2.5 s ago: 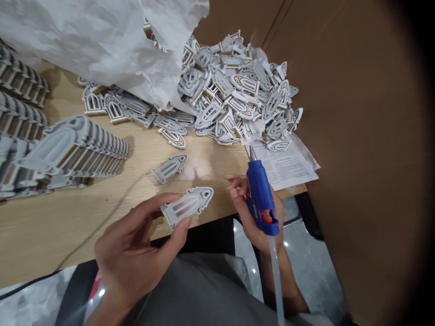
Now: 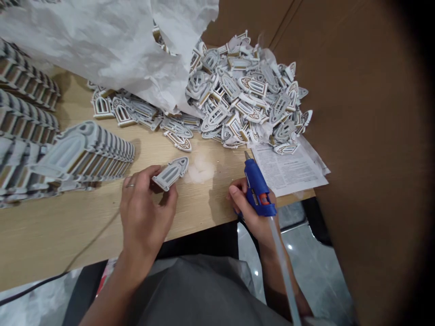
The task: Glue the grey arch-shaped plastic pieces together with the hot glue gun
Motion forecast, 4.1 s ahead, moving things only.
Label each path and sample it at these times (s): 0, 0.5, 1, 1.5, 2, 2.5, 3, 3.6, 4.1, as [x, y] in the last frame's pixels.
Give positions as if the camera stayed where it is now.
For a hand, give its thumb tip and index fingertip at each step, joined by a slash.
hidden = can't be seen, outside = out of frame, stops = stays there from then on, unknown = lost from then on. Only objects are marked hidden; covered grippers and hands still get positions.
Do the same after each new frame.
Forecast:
blue hot glue gun: [258, 187] [227, 168] [237, 165] [276, 168] [279, 170] [284, 172] [259, 182] [268, 186] [260, 185]
grey arch-shaped plastic piece: [171, 173] [161, 177] stops
grey arch-shaped plastic piece: [177, 129] [177, 129] [177, 129] [190, 141] [206, 153] [223, 168] [224, 179] [222, 178] [226, 180]
left hand: [169, 184]/[164, 170] [165, 188]/[149, 174] unknown
right hand: [230, 188]/[240, 192] [223, 177]/[225, 172] [227, 176]/[232, 173] [251, 167]/[257, 170] [254, 167]/[258, 168] [258, 167]/[257, 168] [231, 182]/[237, 181] [235, 182]/[243, 178] [235, 182]/[242, 179]

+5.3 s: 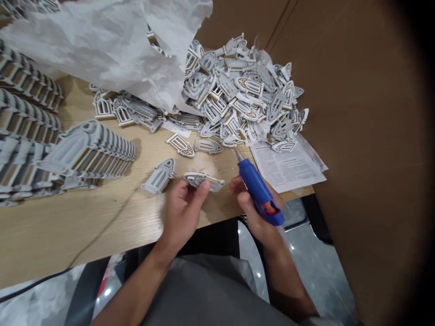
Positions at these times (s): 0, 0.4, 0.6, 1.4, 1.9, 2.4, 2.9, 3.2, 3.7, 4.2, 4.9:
blue hot glue gun: [259, 191] [253, 195] [244, 195] [241, 192] [242, 193] [242, 192] [250, 197] [286, 190] [328, 178] [292, 177] [290, 179]
grey arch-shaped plastic piece: [204, 181] [206, 180] [204, 179] [203, 179] [205, 179] [204, 179] [206, 179] [205, 179] [206, 178] [209, 178] [214, 180]
left hand: [211, 181]/[209, 180] [221, 183]/[212, 183] [221, 184]/[211, 186] [217, 187]/[210, 185] [215, 188]/[210, 186] [215, 189]/[211, 185] [218, 185]/[208, 182] [217, 183]/[203, 182] [218, 182]/[205, 183] [220, 184]/[211, 184] [219, 186]/[213, 188]
right hand: [235, 194]/[234, 185] [254, 208]/[235, 202] [242, 207]/[229, 204] [232, 201]/[231, 210] [231, 203]/[233, 212] [230, 201]/[231, 210] [226, 207]/[232, 210] [281, 192]/[257, 199] [360, 178]/[290, 183] [304, 176]/[270, 188] [278, 178]/[259, 179]

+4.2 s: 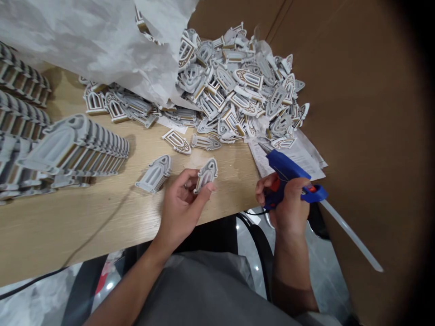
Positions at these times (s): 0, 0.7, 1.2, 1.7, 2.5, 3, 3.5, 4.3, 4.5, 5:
blue hot glue gun: [291, 175] [288, 177] [257, 185] [250, 190] [248, 189] [248, 190] [249, 192] [277, 187] [260, 181] [271, 176]
grey arch-shaped plastic piece: [206, 176] [210, 178] [208, 192] [208, 192] [207, 192] [207, 191] [207, 190] [209, 189] [211, 186] [220, 197]
left hand: [217, 182]/[208, 182] [215, 184]/[210, 185] [212, 184]/[207, 193] [212, 188]/[210, 190] [212, 189]/[209, 192] [212, 189]/[209, 192] [212, 190]/[209, 191] [215, 186]/[210, 190] [215, 183]/[209, 190] [216, 205]/[212, 180]
right hand: [303, 173]/[268, 186] [277, 175]/[257, 176] [265, 195]/[243, 197] [252, 203]/[238, 206] [241, 202]/[239, 208] [244, 203]/[239, 210] [240, 204]/[239, 209] [247, 184]/[241, 184] [231, 182]/[232, 182] [236, 186]/[252, 193]

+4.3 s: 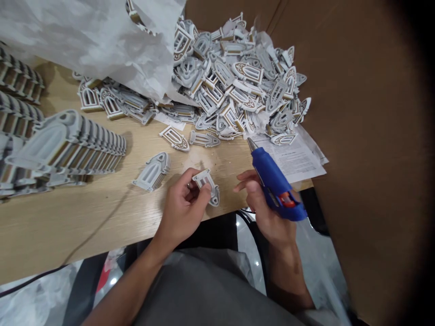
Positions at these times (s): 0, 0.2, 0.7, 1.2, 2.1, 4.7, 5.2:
blue hot glue gun: [275, 184] [258, 179] [269, 173] [257, 170] [253, 172] [248, 177] [247, 176]
grey arch-shaped plastic piece: [207, 187] [208, 183] [217, 194] [189, 196] [146, 171] [146, 175] [146, 175]
left hand: [212, 184]/[208, 187] [213, 181]/[207, 187] [213, 203]/[209, 178] [180, 208]/[185, 196] [153, 181]/[145, 171] unknown
right hand: [245, 181]/[239, 181] [229, 179]/[230, 180] [234, 183]/[251, 190] [227, 178]/[222, 190] [232, 177]/[236, 185] [223, 181]/[227, 188] [223, 180]/[228, 188]

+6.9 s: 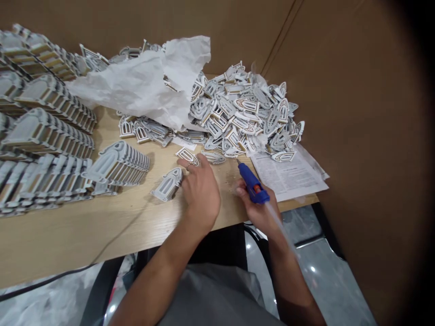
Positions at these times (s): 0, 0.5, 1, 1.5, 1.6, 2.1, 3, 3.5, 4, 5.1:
blue hot glue gun: [253, 183] [271, 182] [259, 186] [245, 189] [244, 189] [240, 190] [250, 189] [241, 196] stops
grey arch piece with gold trim: [188, 158] [199, 161] [224, 185] [216, 191] [215, 194] [210, 194] [203, 186] stops
left hand: [198, 173]/[201, 159] [202, 174]/[203, 166] [221, 181]/[223, 182] [217, 195]/[224, 188] [219, 201]/[225, 190] [216, 195]/[218, 194] [216, 192]/[210, 188] [216, 190]/[210, 186] [204, 184]/[209, 179] [209, 190]/[210, 181]
right hand: [238, 188]/[238, 185] [249, 183]/[252, 185] [239, 188]/[238, 189] [226, 193]/[228, 191] [224, 195]/[227, 191] [224, 191]/[225, 190] [235, 194]/[231, 191] [234, 204]/[224, 202] [236, 199]/[226, 201] [232, 199]/[225, 202]

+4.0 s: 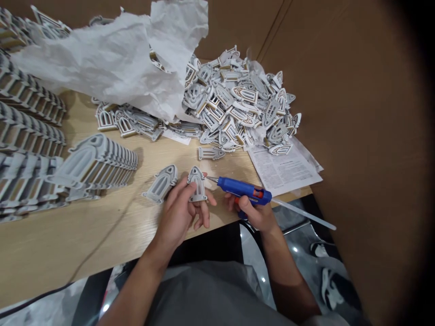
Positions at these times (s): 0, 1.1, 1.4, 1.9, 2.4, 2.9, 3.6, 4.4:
blue hot glue gun: [244, 190] [242, 191] [239, 192] [236, 192] [236, 192] [235, 193] [228, 199] [265, 184]
grey arch piece with gold trim: [197, 184] [200, 183] [201, 182] [200, 182] [200, 181] [200, 181] [199, 180] [214, 191]
left hand: [203, 183]/[206, 176] [207, 188]/[207, 178] [210, 186]/[205, 178] [207, 187]/[204, 177] [207, 188]/[204, 177] [207, 188]/[204, 177] [204, 189]/[199, 171] [216, 190]/[212, 195]
right hand: [237, 197]/[225, 198] [233, 197]/[224, 200] [230, 197]/[223, 201] [223, 196]/[221, 199] [221, 198]/[219, 197] [221, 199]/[220, 198] [213, 208]/[212, 201] [275, 182]/[246, 193]

